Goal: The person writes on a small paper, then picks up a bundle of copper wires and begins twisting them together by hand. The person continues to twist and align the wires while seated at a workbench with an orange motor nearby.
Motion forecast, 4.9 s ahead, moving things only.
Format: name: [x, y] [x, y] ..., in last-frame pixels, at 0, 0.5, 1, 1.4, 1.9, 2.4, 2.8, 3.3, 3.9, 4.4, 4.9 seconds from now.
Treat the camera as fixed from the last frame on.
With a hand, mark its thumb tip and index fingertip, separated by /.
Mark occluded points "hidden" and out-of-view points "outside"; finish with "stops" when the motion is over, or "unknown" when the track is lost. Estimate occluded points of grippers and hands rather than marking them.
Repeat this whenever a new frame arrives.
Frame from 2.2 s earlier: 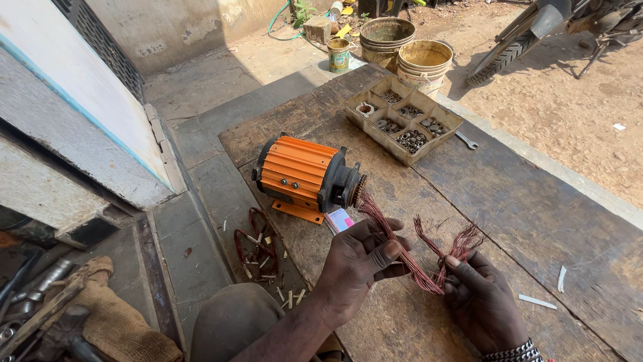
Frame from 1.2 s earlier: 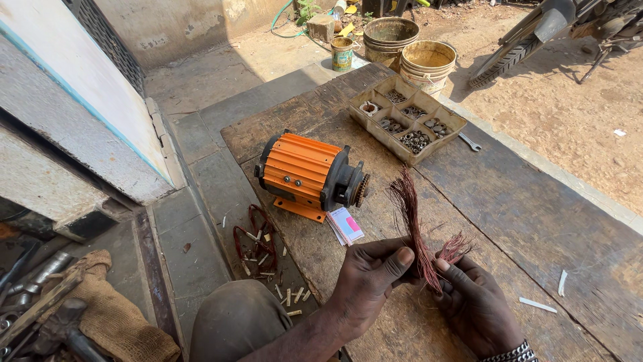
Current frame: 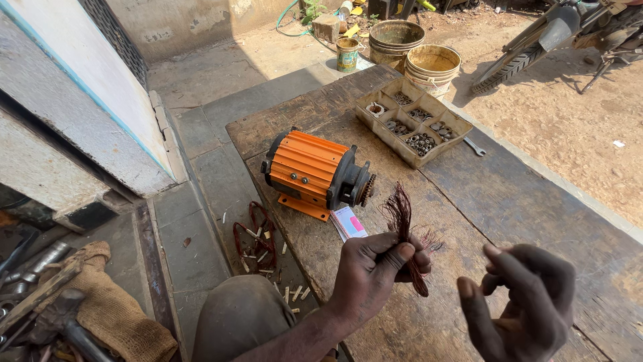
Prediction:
bundle of copper wires: [417, 280] [404, 284] [407, 294] [411, 300] [390, 264] [414, 284] [422, 272] [427, 266] [431, 274] [445, 280] [428, 289]
left hand: [409, 245]/[422, 248] [383, 238]/[396, 244] [361, 239]/[378, 244] [368, 243]/[385, 248] [340, 211]/[352, 211] [391, 236]/[403, 244] [416, 254]/[417, 251] [416, 248]/[415, 249] [422, 248]/[413, 243] [435, 264]/[437, 260] [431, 263]/[426, 259]
right hand: [450, 277]/[478, 253] [445, 274]/[450, 268] [533, 288]/[470, 251] [454, 288]/[424, 268] [443, 296]/[443, 293] [511, 268]/[522, 233] [420, 279]/[418, 278] [437, 269]/[425, 271] [433, 267]/[428, 270] [456, 260]/[439, 254] [436, 271]/[431, 269]

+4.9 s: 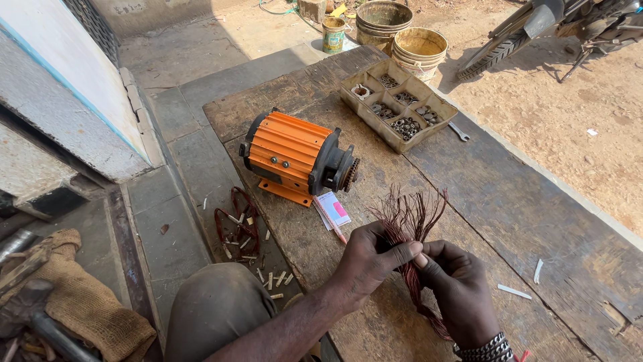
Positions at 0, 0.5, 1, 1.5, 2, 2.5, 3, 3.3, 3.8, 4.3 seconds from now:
bundle of copper wires: [410, 274] [406, 274] [408, 274] [404, 274] [408, 272] [401, 273] [401, 276] [396, 276] stops
right hand: [418, 255]/[413, 254] [417, 257]/[411, 257] [419, 255]/[417, 255] [418, 257]/[411, 254] [424, 252]/[426, 246] [419, 254]/[415, 248] [431, 248]/[427, 240] [430, 252]/[427, 243] [433, 250]/[430, 239] [428, 250]/[423, 245]

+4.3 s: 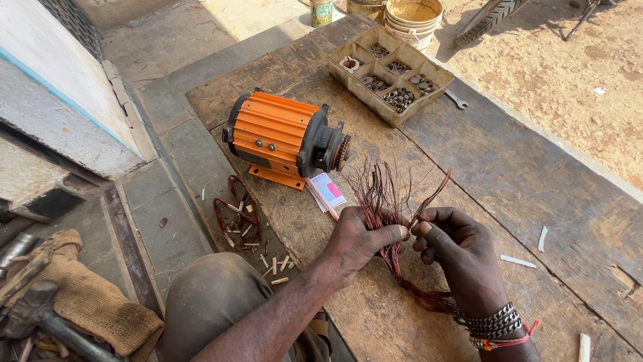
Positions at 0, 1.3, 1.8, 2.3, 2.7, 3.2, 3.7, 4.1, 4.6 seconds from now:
right hand: [425, 226]/[420, 221] [469, 211]/[466, 203] [539, 215]/[544, 217] [454, 217]/[459, 206] [426, 221]/[418, 218] [430, 225]/[429, 221] [430, 227]/[428, 225] [430, 224]/[425, 225] [421, 228]/[417, 227]

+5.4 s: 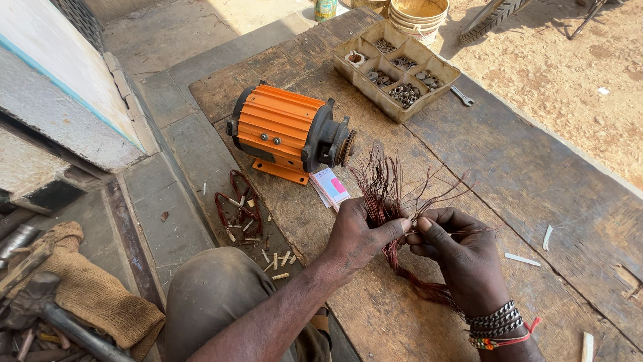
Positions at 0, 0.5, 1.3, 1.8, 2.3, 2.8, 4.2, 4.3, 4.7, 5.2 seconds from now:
right hand: [428, 222]/[421, 219] [425, 223]/[419, 225] [430, 219]/[422, 217] [437, 222]/[428, 230] [423, 224]/[417, 221] [423, 224]/[420, 228] [422, 230]/[426, 227] [423, 232]/[429, 223] [422, 225]/[417, 225] [419, 225]/[416, 222]

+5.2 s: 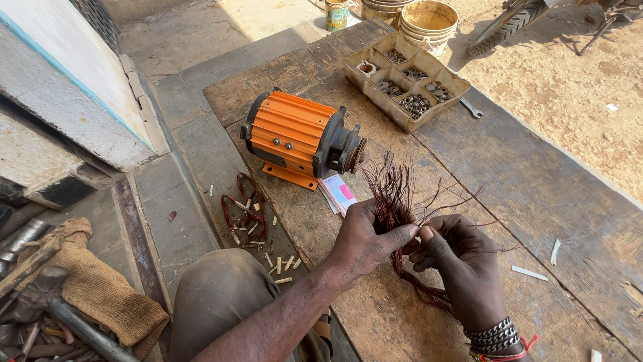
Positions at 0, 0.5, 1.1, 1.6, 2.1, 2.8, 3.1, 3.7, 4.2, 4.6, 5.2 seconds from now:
left hand: [413, 229]/[411, 224] [414, 230]/[411, 224] [410, 226]/[409, 217] [413, 233]/[405, 224] [408, 241]/[399, 229] [410, 234]/[402, 224] [411, 233]/[407, 225] [412, 233]/[406, 226] [412, 234]/[406, 226] [410, 232]/[405, 227] [408, 228]/[405, 221]
right hand: [428, 233]/[425, 230] [433, 229]/[430, 224] [449, 221]/[431, 235] [428, 235]/[423, 232] [424, 236]/[420, 239] [425, 237]/[421, 243] [426, 236]/[420, 239] [425, 237]/[420, 240] [424, 237]/[419, 238] [422, 239]/[418, 237] [431, 240]/[427, 238]

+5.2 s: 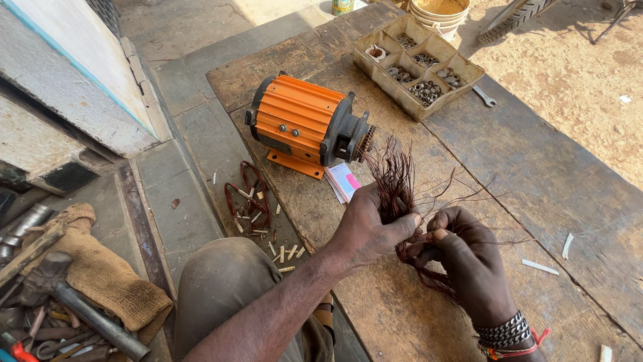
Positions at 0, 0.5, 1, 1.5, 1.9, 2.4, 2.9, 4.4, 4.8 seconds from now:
left hand: [417, 220]/[413, 212] [422, 226]/[414, 217] [422, 223]/[414, 215] [422, 224]/[415, 215] [423, 233]/[414, 220] [420, 225]/[414, 212] [424, 227]/[418, 215] [423, 226]/[419, 215] [424, 233]/[417, 216]

